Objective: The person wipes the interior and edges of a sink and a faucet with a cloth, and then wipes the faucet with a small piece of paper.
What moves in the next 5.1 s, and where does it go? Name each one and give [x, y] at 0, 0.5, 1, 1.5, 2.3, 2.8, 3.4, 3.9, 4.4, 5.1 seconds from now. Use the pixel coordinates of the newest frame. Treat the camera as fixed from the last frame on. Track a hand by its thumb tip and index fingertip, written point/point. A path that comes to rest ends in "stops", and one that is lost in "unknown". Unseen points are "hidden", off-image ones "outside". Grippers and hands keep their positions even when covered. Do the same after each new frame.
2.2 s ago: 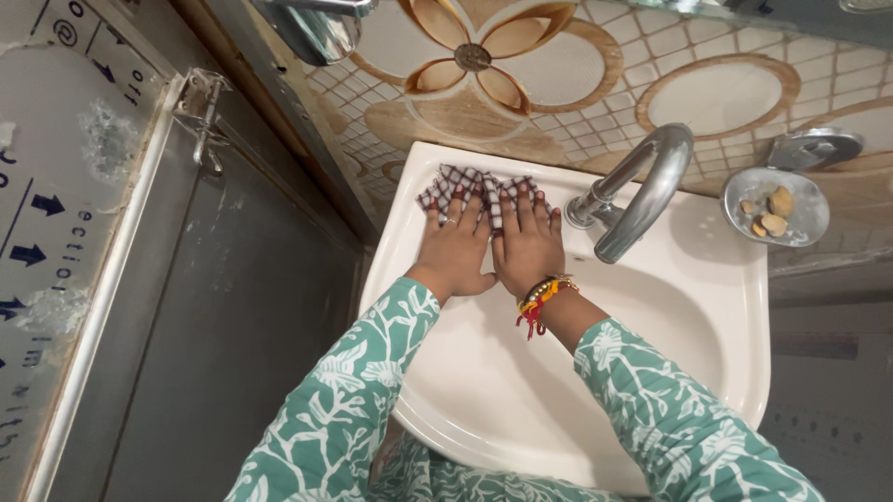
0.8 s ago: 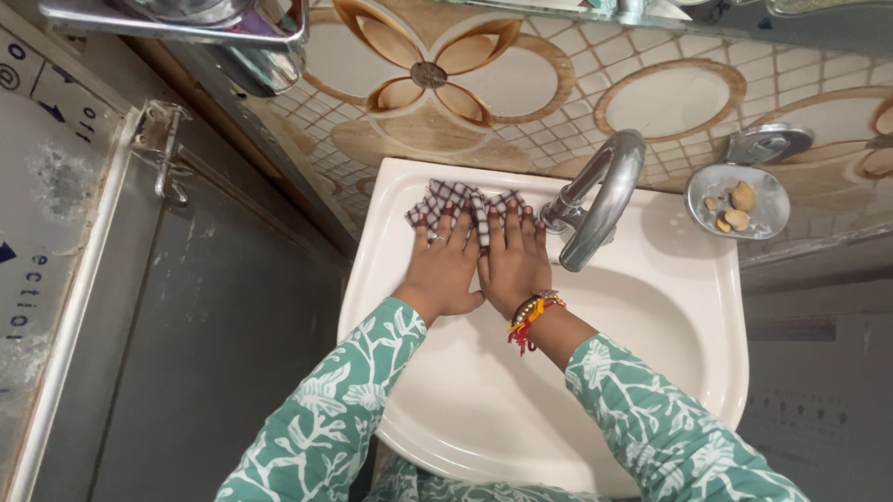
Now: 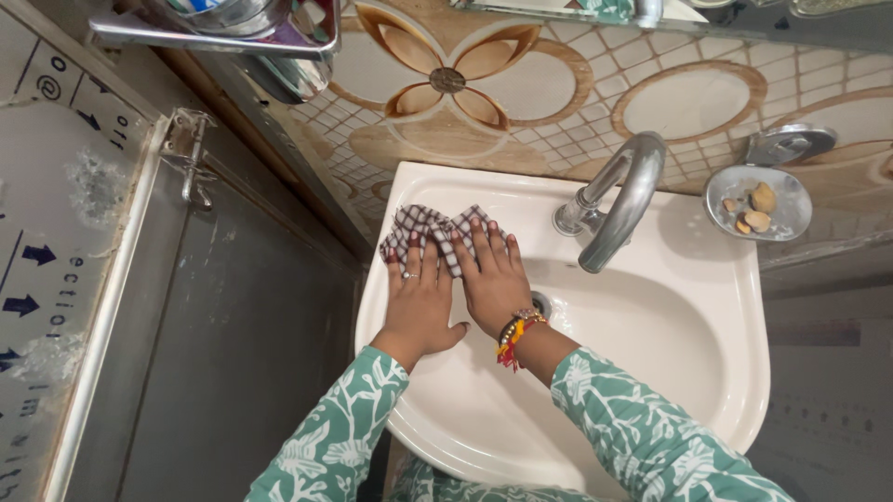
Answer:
checkered cloth: [435, 237] [467, 227] [474, 203] [449, 224] [510, 186] [445, 180] [451, 192] [498, 211] [452, 217] [464, 229]
left hand: [461, 329]/[440, 258] [489, 319]/[474, 249] [487, 286]/[473, 219] [470, 310]/[450, 247] [506, 248]/[504, 197] [457, 234]/[437, 183] [469, 257]/[444, 197] [496, 278]/[485, 222] [459, 272]/[442, 227] [461, 284]/[454, 245]
right hand: [473, 277]/[457, 233] [500, 271]/[498, 225] [491, 240]/[499, 201] [477, 265]/[471, 222] [525, 217]/[525, 181] [455, 220]/[449, 178] [472, 233]/[465, 192] [508, 254]/[509, 214] [466, 262]/[459, 216] [484, 273]/[477, 229]

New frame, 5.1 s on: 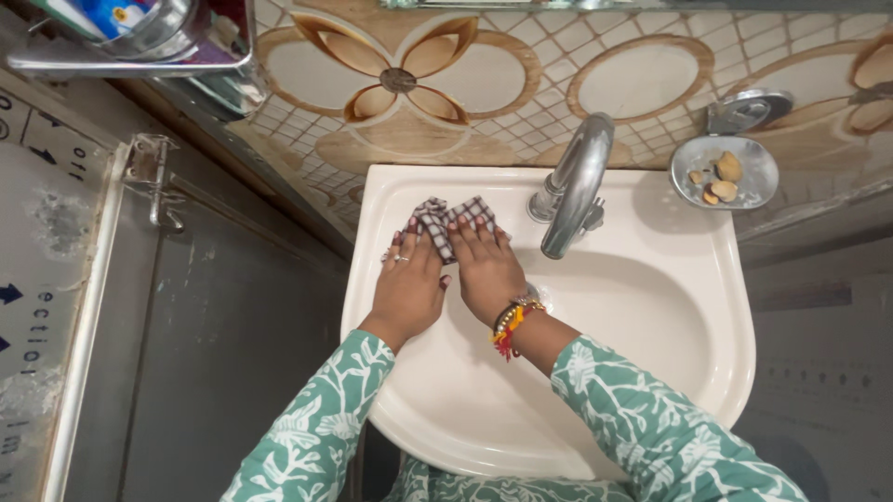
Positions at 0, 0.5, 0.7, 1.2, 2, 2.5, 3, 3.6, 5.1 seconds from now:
checkered cloth: [442, 226] [482, 227] [462, 222] [416, 220] [472, 197] [417, 195] [433, 178] [462, 168] [475, 169]
left hand: [444, 281]/[434, 243] [470, 292]/[469, 246] [449, 286]/[445, 245] [419, 291]/[407, 241] [472, 257]/[458, 208] [431, 255]/[409, 201] [409, 198]/[417, 184] [446, 208]/[455, 178] [468, 213]/[476, 185]
right hand: [467, 269]/[456, 225] [494, 265]/[492, 227] [473, 260]/[468, 224] [434, 259]/[420, 221] [478, 234]/[480, 194] [430, 235]/[423, 194] [469, 205]/[456, 177] [471, 216]/[475, 177] [500, 217]/[495, 183]

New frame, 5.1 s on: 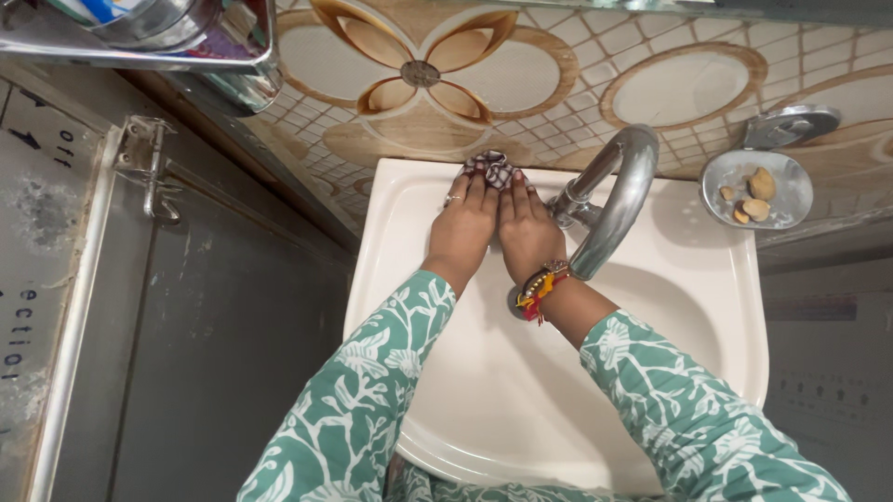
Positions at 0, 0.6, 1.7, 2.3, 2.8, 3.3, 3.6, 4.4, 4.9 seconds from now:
checkered cloth: [490, 170] [427, 172] [450, 200] [416, 251] [464, 219] [432, 213] [405, 227] [496, 222] [490, 251]
left hand: [480, 214]/[490, 186] [412, 208]/[418, 185] [440, 250]/[438, 222] [413, 292]/[413, 273] [452, 261]/[460, 243] [422, 270]/[429, 237] [401, 286]/[404, 252] [465, 262]/[488, 240] [451, 258]/[444, 245]
right hand: [513, 221]/[510, 186] [446, 211]/[441, 178] [473, 238]/[464, 203] [449, 282]/[435, 248] [501, 252]/[492, 218] [464, 248]/[461, 207] [439, 264]/[429, 222] [531, 252]/[517, 228] [521, 233]/[516, 234]

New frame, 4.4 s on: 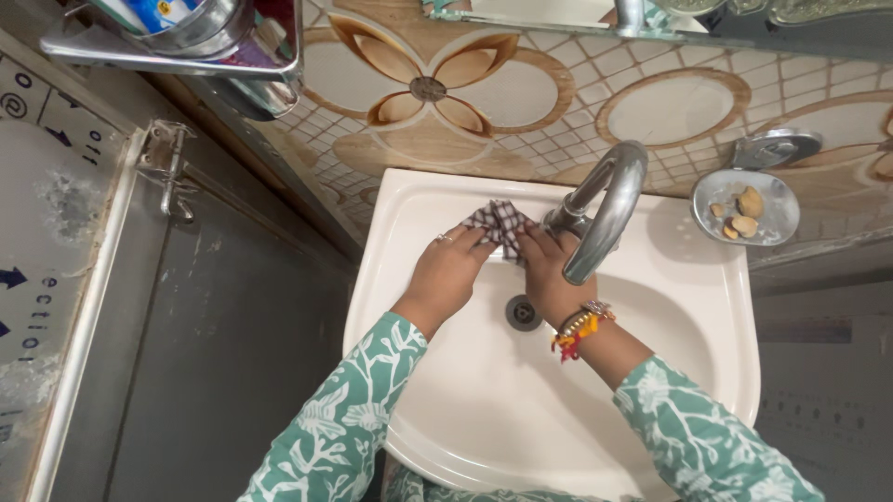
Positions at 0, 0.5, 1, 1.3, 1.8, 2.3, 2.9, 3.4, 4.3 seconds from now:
checkered cloth: [498, 226] [491, 253] [475, 262] [474, 251] [464, 240] [462, 241] [410, 234] [470, 232] [622, 244]
left hand: [467, 264]/[490, 243] [453, 257]/[448, 244] [417, 244]/[415, 236] [458, 280]/[455, 259] [458, 263]/[415, 201] [446, 246]/[444, 207] [404, 284]/[408, 243] [464, 279]/[467, 245] [593, 297]/[606, 261]
right hand: [531, 256]/[519, 232] [522, 237]/[517, 238] [503, 273]/[488, 255] [498, 241]/[491, 225] [494, 251]/[475, 202] [478, 244]/[475, 205] [432, 281]/[422, 234] [496, 278]/[484, 238] [613, 297]/[625, 253]

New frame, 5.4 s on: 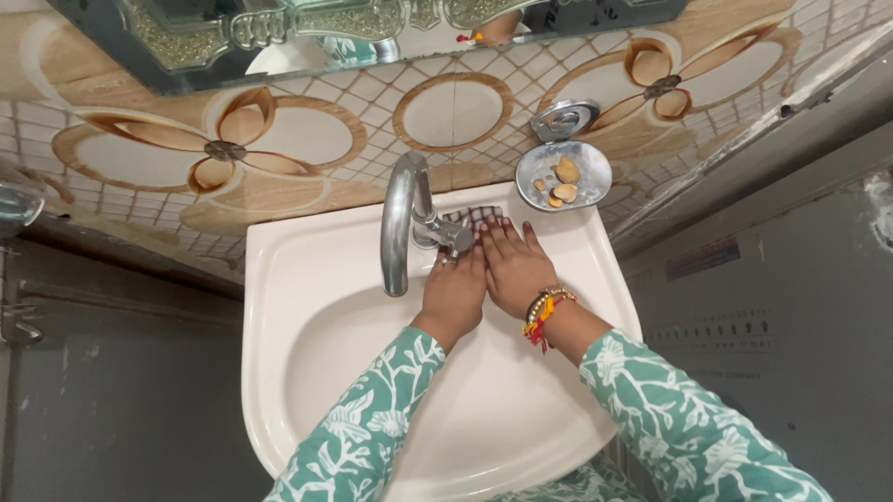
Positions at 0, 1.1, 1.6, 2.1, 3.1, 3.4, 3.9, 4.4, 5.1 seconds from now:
checkered cloth: [474, 223] [519, 224] [472, 226] [501, 214] [507, 221] [537, 287] [566, 238] [552, 223] [493, 222]
left hand: [469, 289]/[474, 243] [515, 302]/[517, 240] [506, 314]/[475, 244] [528, 295]/[507, 224] [507, 274]/[509, 231] [540, 257]/[536, 221] [546, 299]/[554, 258] [545, 268]/[551, 223] [513, 289]/[502, 248]
right hand: [490, 267]/[485, 228] [530, 276]/[536, 229] [490, 270]/[483, 229] [519, 253]/[520, 217] [520, 254]/[523, 217] [544, 246]/[550, 209] [557, 283]/[578, 246] [553, 253]/[568, 215] [509, 265]/[507, 219]

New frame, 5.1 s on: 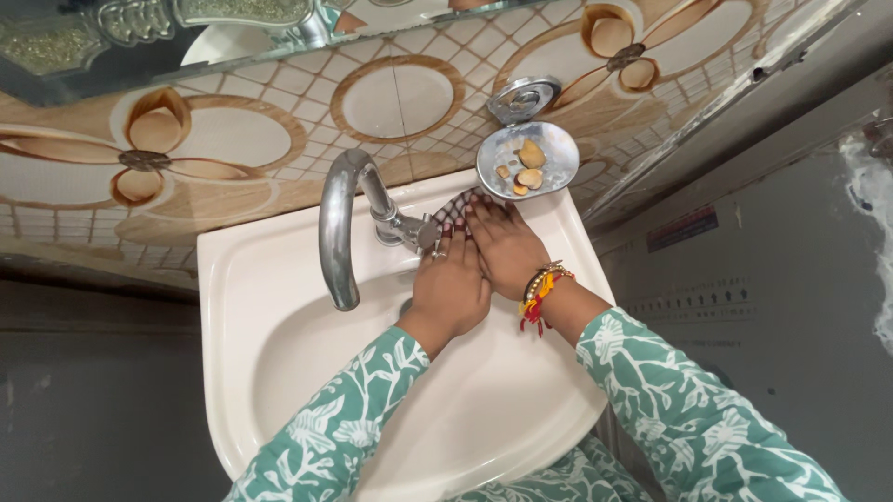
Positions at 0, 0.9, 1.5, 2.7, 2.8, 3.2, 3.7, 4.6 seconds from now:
checkered cloth: [456, 213] [535, 230] [613, 274] [559, 193] [563, 195] [588, 247] [604, 281] [568, 211]
left hand: [480, 281]/[467, 239] [530, 307]/[531, 256] [600, 259]/[619, 222] [549, 229]/[556, 201] [553, 240]/[558, 217] [579, 287]/[584, 265] [594, 322]/[600, 303] [553, 246]/[557, 232]
right hand: [476, 256]/[470, 209] [545, 272]/[550, 235] [632, 252]/[638, 239] [560, 201]/[571, 176] [563, 215]/[574, 197] [587, 262]/[595, 245] [602, 296]/[611, 281] [565, 228]/[579, 218]

